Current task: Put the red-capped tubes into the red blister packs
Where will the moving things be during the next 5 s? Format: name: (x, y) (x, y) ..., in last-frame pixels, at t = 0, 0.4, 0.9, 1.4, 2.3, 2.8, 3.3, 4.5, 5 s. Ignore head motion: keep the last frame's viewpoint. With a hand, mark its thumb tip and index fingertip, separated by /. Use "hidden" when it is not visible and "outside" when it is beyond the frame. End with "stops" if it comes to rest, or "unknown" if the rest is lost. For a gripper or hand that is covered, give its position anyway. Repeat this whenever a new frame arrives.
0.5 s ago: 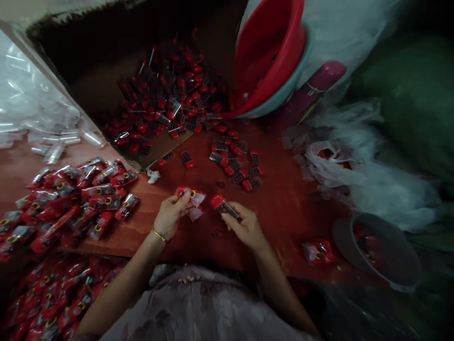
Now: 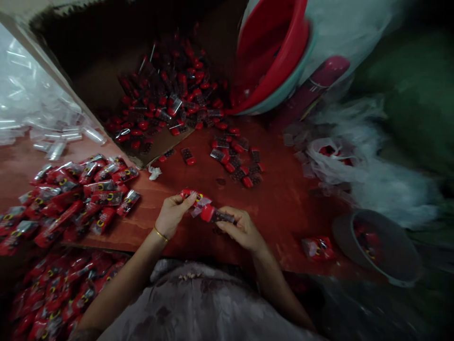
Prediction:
red blister pack: (196, 201) (199, 203) (200, 195) (194, 196) (155, 206) (133, 212) stops
red-capped tube: (217, 216) (218, 217) (216, 209) (207, 206) hidden hidden hidden hidden hidden
red blister pack: hidden hidden hidden hidden (191, 202) (195, 203) (199, 191) stops
red-capped tube: (243, 177) (243, 177) (243, 177) (243, 177) (232, 184) (227, 187) (231, 185) (231, 185) (233, 196)
left hand: (198, 194)/(199, 198) (200, 196)/(201, 201) (207, 205)/(205, 199) (204, 199)/(204, 201) (109, 201)/(137, 194) (198, 199)/(198, 193) (204, 200)/(196, 182) (207, 188)/(204, 188) (203, 186)/(202, 192)
right hand: (218, 223)/(216, 224) (219, 224)/(217, 225) (214, 216)/(212, 215) (205, 213)/(205, 215) (228, 181)/(237, 170) (222, 197)/(224, 188) (209, 194)/(207, 204) (219, 191)/(215, 192) (240, 199)/(233, 198)

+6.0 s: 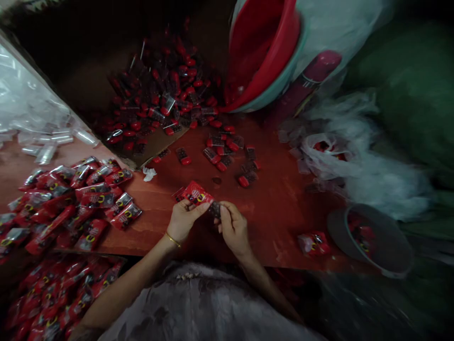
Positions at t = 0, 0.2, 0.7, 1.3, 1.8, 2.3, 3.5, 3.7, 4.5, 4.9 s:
red blister pack: (199, 196) (193, 196) (190, 197) (124, 206) stops
red-capped tube: (213, 207) (207, 205) (204, 203) hidden hidden hidden hidden hidden hidden hidden
red blister pack: hidden hidden hidden (188, 200) (192, 198) (195, 190) (197, 193) (201, 197) (191, 190) (190, 188)
red-capped tube: (248, 178) (248, 178) (248, 178) (239, 182) (224, 189) (228, 185) (223, 215) (216, 218) (207, 203) (204, 199)
left hand: (210, 205)/(206, 199) (206, 200)/(205, 199) (202, 200)/(202, 200) (143, 195)/(157, 194) (195, 196)/(197, 190) (198, 197)/(200, 192) (195, 188)/(194, 193) (201, 194)/(199, 195) (203, 197)/(199, 195) (200, 198)/(198, 195)
right hand: (223, 207)/(216, 207) (216, 208)/(210, 207) (206, 208)/(205, 208) (235, 186)/(243, 177) (221, 193)/(221, 186) (202, 197)/(199, 206) (225, 222)/(224, 227) (218, 222)/(216, 226) (209, 207)/(208, 209) (203, 206)/(200, 202)

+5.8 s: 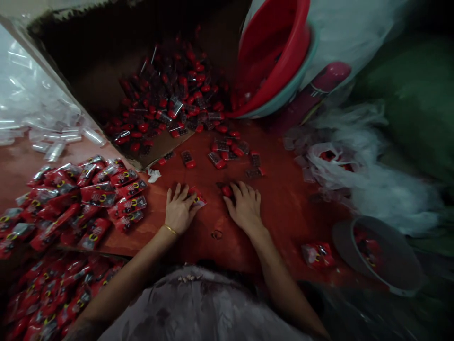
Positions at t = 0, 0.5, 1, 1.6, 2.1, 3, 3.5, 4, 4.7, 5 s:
red blister pack: (196, 200) (205, 197) (207, 194) (203, 199) (199, 194) (205, 202) (205, 199) (203, 194) stops
red-capped tube: (228, 190) (237, 195) (237, 195) (237, 195) (231, 195) (223, 219) (220, 213) (214, 209) (213, 205) (214, 205)
left hand: (202, 207)/(201, 196) (202, 202)/(206, 194) (206, 197)/(205, 196) (211, 205)/(207, 200) (201, 190)/(201, 195) (207, 198)/(206, 200) (214, 205)/(209, 199) (216, 204)/(214, 200) (206, 195)/(211, 201) (210, 202)/(215, 206)
right hand: (226, 196)/(230, 184) (208, 203)/(206, 201) (211, 203)/(213, 191) (209, 203)/(211, 216) (236, 203)/(233, 190) (222, 225)/(224, 212) (214, 215)/(217, 206) (215, 216)/(212, 216) (215, 211)/(215, 214) (216, 210)/(215, 214)

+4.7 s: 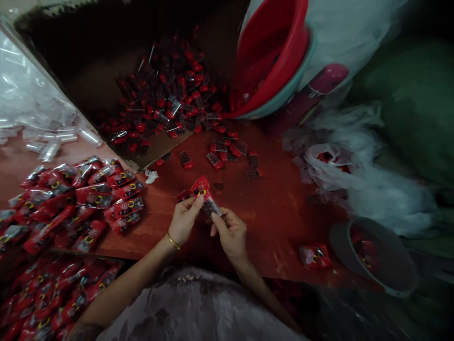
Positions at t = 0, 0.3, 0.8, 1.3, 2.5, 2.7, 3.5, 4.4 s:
red blister pack: (203, 191) (200, 194) (206, 196) (193, 203) (139, 201) stops
red blister pack: hidden hidden hidden hidden (195, 200) (199, 194) (216, 194) (202, 192)
red-capped tube: (253, 173) (253, 173) (253, 173) (253, 173) (253, 173) (253, 173) (253, 173) (242, 194)
left hand: (204, 197)/(209, 203) (208, 204)/(213, 208) (218, 208)/(222, 211) (206, 210)/(213, 221) (192, 201)/(194, 193) (195, 201)/(197, 189) (200, 199)/(196, 181) (206, 191)/(202, 194)
right hand: (213, 213)/(213, 216) (214, 212)/(213, 216) (214, 213)/(210, 216) (200, 214)/(209, 223) (212, 204)/(213, 197) (201, 198)/(199, 202) (223, 192)/(217, 204) (240, 198)/(241, 191)

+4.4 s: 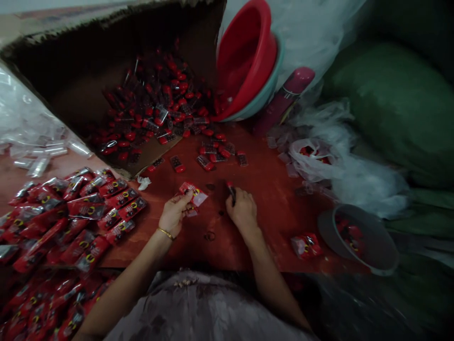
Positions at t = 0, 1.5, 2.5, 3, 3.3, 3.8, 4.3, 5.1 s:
red blister pack: (193, 194) (199, 196) (163, 205) (96, 222) stops
red-capped tube: (232, 193) (215, 210) (180, 211) hidden hidden hidden hidden hidden
red blister pack: hidden hidden hidden (188, 201) (189, 200) (202, 193) (194, 199) (191, 196)
red-capped tube: (205, 162) (205, 162) (205, 162) (205, 162) (204, 164) (221, 192) (221, 192) (225, 199)
left hand: (195, 192)/(193, 197) (207, 206)/(205, 205) (166, 207)/(172, 209) (192, 210)/(193, 201) (189, 206)/(191, 201) (199, 202)/(196, 189) (197, 199)/(193, 203) (191, 194)/(191, 199)
right hand: (231, 197)/(232, 190) (211, 213)/(211, 221) (198, 209)/(198, 214) (202, 187)/(204, 181) (205, 168)/(203, 161) (205, 202)/(201, 206) (209, 197)/(207, 196) (230, 202)/(226, 198)

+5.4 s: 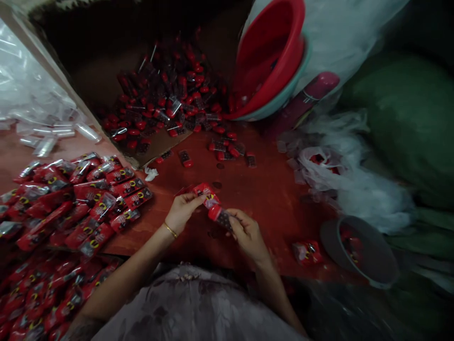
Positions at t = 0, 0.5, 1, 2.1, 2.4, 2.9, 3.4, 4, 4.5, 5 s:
red blister pack: (206, 196) (208, 196) (211, 193) (140, 196) hidden hidden hidden hidden hidden hidden
red blister pack: hidden hidden hidden (189, 199) (189, 199) (194, 198) (195, 196) (205, 187) (198, 189) (198, 189)
red-capped tube: (224, 155) (224, 155) (224, 155) (224, 155) (225, 158) (220, 179) stops
left hand: (209, 196)/(208, 198) (216, 203)/(213, 200) unknown
right hand: (230, 218)/(222, 215) (226, 214)/(218, 212) (223, 212)/(221, 210) (227, 191)/(226, 191) (224, 167)/(227, 155) (219, 187)/(220, 175) (217, 190)/(218, 182) (207, 192)/(201, 190) (208, 194)/(204, 204) (223, 181)/(224, 173)

